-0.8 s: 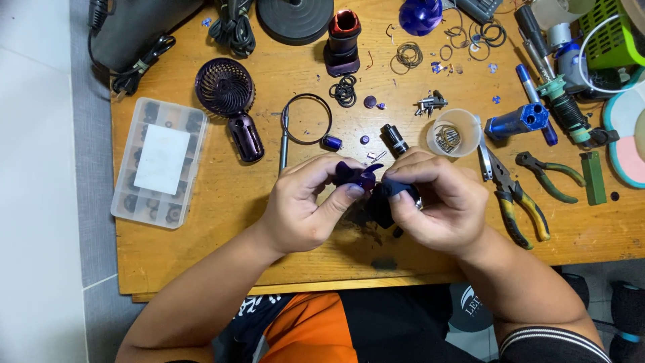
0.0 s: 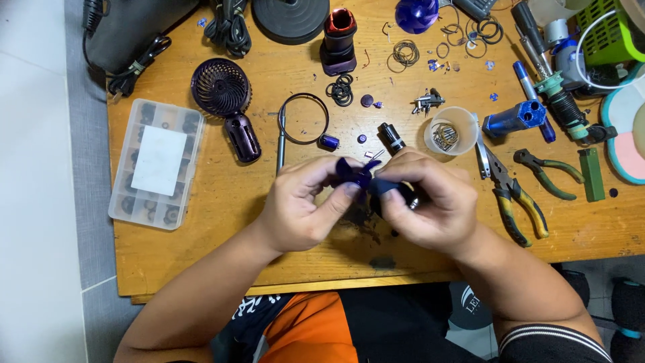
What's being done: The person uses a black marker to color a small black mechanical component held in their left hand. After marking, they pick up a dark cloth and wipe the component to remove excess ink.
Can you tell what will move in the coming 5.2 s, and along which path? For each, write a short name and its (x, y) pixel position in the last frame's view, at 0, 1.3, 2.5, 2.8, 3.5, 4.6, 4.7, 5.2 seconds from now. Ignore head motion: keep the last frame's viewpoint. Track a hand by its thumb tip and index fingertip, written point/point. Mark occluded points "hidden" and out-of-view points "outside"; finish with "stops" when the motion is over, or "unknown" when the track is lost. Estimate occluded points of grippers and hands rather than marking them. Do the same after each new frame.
small purple fan propeller: (356, 173) (354, 173) (349, 164) (350, 164) (350, 174) (340, 172) (347, 174) (349, 171)
dark cloth: (388, 192) (385, 191) (373, 181) (375, 182) (379, 190) (386, 179) (383, 179) (382, 184)
right hand: (386, 186)/(383, 175) (380, 187)/(380, 180) (373, 186)/(368, 168) (373, 187)/(368, 168) (381, 187)/(376, 170) (396, 173)/(393, 155) (389, 175)/(386, 155) (382, 174)/(379, 163)

